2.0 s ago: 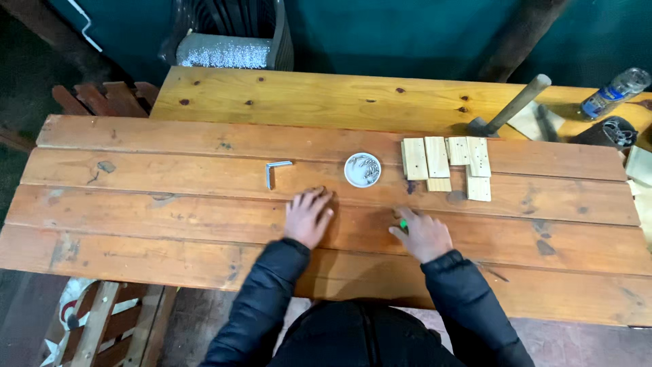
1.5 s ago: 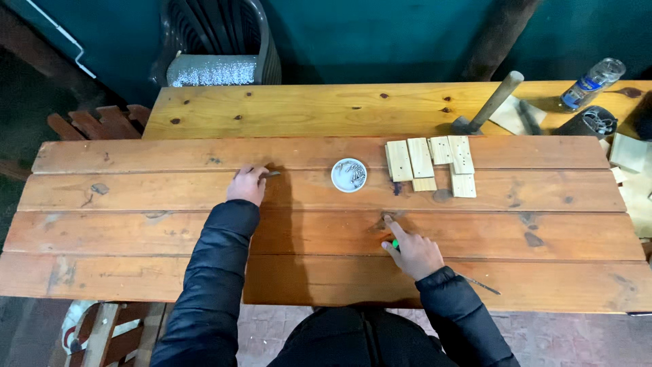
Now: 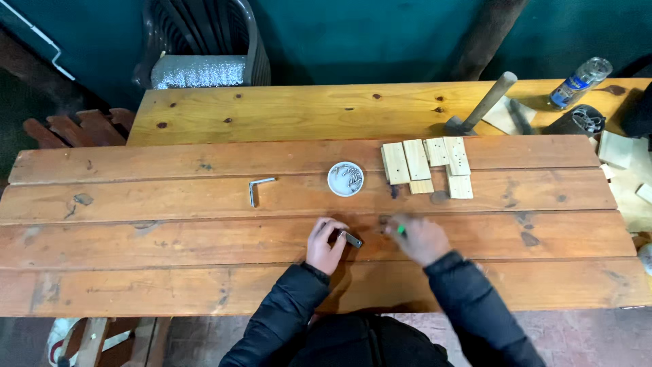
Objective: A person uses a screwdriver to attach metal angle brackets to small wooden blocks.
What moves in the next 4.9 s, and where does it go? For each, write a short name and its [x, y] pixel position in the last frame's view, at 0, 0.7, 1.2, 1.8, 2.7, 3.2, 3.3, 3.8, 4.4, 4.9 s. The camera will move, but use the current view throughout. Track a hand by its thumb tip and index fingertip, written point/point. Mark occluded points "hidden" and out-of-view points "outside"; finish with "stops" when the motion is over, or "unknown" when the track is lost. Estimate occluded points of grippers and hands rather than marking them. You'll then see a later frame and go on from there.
green and black screwdriver: [423, 241] [421, 196] [422, 249] [416, 263] [398, 264] [398, 265] [400, 264] [402, 259] [415, 216] [396, 257]
metal angle bracket: [349, 238] [349, 240] [338, 231] [338, 229] [346, 234] stops
long wooden block with holes: [396, 163] [393, 160] [376, 227] [358, 243] stops
short wooden block with holes: hidden hidden [392, 162] [392, 162] [392, 162] [392, 162] [392, 162] [392, 162] [390, 170] [387, 177]
left hand: [342, 232]/[346, 229] [341, 234]/[345, 230] [327, 224]/[329, 220] [325, 222]/[328, 217] [338, 225]/[339, 218] [338, 225]/[336, 221] [337, 229]/[335, 225] [335, 232]/[332, 230] stops
right hand: [389, 231]/[393, 224] [401, 189]/[399, 181] [399, 237]/[397, 239] [385, 254]/[387, 253] [363, 267]/[356, 245] [364, 266]/[358, 243] [368, 263]/[362, 244] [365, 258]/[367, 240] [383, 210]/[388, 188] [360, 257]/[358, 241]

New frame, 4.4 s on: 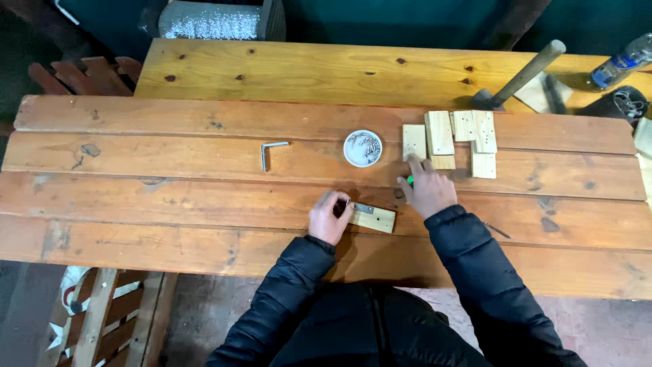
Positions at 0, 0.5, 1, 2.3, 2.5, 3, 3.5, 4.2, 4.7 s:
green and black screwdriver: [433, 193] [411, 233] [413, 234] [423, 223] [424, 190] [392, 158] [387, 198] [387, 204] [397, 182]
left hand: [350, 204]/[347, 202] [350, 204]/[346, 201] [351, 203]/[348, 201] [329, 215]/[336, 198] [330, 206]/[337, 203] [329, 206]/[335, 203] [351, 214]/[347, 205] stops
right hand: [401, 184]/[408, 162] [372, 231]/[372, 214] [376, 232]/[375, 216] [384, 223]/[386, 207] [392, 185]/[393, 177] [367, 158]/[370, 156] [359, 203]/[359, 202] [359, 208]/[362, 207] [384, 183]/[373, 159]

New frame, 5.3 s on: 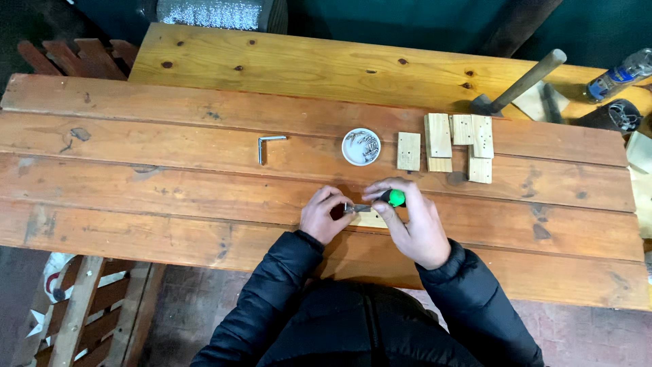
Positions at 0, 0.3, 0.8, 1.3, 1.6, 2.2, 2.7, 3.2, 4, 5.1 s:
green and black screwdriver: [387, 200] [384, 200] [376, 204] [364, 212] [366, 210] [361, 205] [362, 209] [363, 205] [360, 203] [365, 207]
left hand: [352, 213]/[349, 205] [355, 212]/[350, 206] [354, 211]/[351, 206] [354, 211]/[349, 206] [354, 210]/[355, 206] [350, 211]/[350, 201] [352, 209]/[351, 202] [355, 222]/[353, 202] [356, 227]/[351, 204] [356, 228]/[352, 203]
right hand: [374, 203]/[377, 189] [369, 203]/[373, 187] [365, 214]/[359, 188] [356, 217]/[346, 198] [355, 216]/[362, 200] [361, 216]/[350, 209] [349, 214]/[350, 213] [361, 206]/[353, 195] [359, 207]/[351, 192] [366, 208]/[353, 195]

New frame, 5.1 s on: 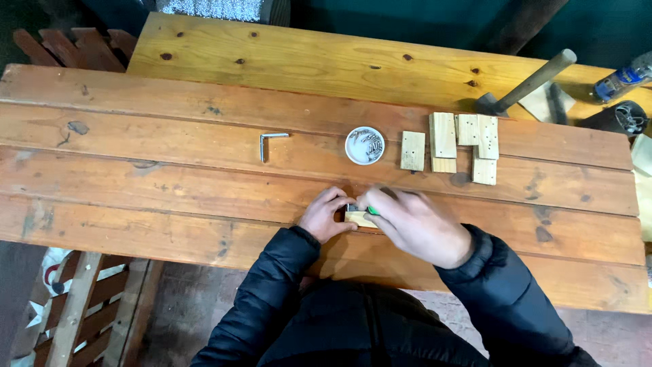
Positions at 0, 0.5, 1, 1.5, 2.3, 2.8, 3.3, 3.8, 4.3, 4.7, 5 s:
green and black screwdriver: [371, 211] [380, 205] [409, 195] [395, 210] [390, 211] [391, 212] [390, 212] [399, 186] [387, 159] [384, 177] [389, 191]
metal angle bracket: [352, 208] [356, 208] [358, 207] [359, 208] [360, 209] [358, 209] [357, 208] [360, 206] [360, 207] [359, 202] [361, 196]
left hand: [358, 228]/[355, 203] [357, 228]/[355, 204] [357, 226]/[356, 203] [359, 228]/[354, 204] [349, 216]/[349, 210] [355, 230]/[352, 218] [362, 227]/[366, 225] [362, 222]/[368, 220] [363, 223]/[368, 221] [359, 221]/[366, 218] [358, 215]/[364, 214]
right hand: [371, 212]/[359, 199] [372, 206]/[373, 202] [391, 196]/[397, 181] [379, 210]/[377, 201] [376, 212]/[377, 206] [375, 214]/[378, 205] [375, 214]/[376, 205] [384, 189]/[384, 182] [375, 160]/[372, 151] [371, 184]/[374, 178] [374, 201]/[382, 200]

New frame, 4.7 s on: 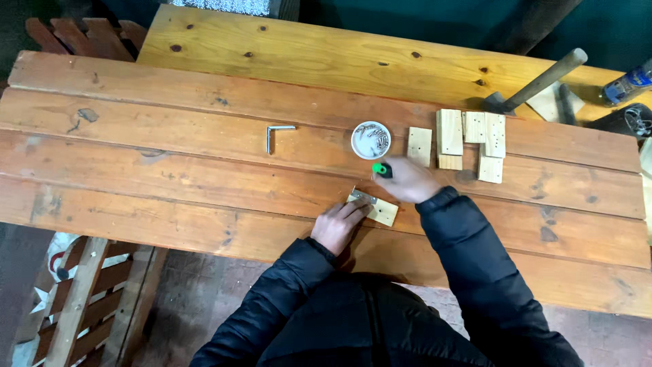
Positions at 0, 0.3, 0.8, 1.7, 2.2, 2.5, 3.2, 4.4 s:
green and black screwdriver: [388, 171] [392, 186] [392, 187] [404, 163] [411, 182] [413, 185] [396, 195] [406, 185]
metal angle bracket: [362, 196] [364, 190] [363, 186] stops
left hand: [362, 214]/[368, 212] [360, 208]/[367, 207] [366, 207]/[369, 201] [370, 199]/[369, 195] stops
right hand: [375, 178]/[377, 172] [377, 195]/[385, 194] [375, 193]/[387, 196] [395, 173]/[392, 157] [407, 186]/[415, 166] [402, 191]/[424, 174] [390, 201]/[405, 192] [408, 191]/[416, 185]

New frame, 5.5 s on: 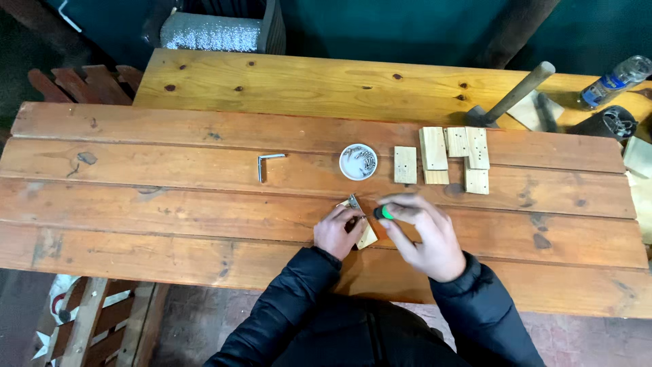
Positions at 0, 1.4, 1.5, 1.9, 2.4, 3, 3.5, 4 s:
right hand: [380, 218]/[384, 211] [376, 220]/[392, 212] [376, 217]/[385, 210] [383, 220]/[385, 214] [388, 221]/[390, 216] [390, 222]/[402, 216] [383, 226]/[391, 222] [380, 230]/[386, 224]

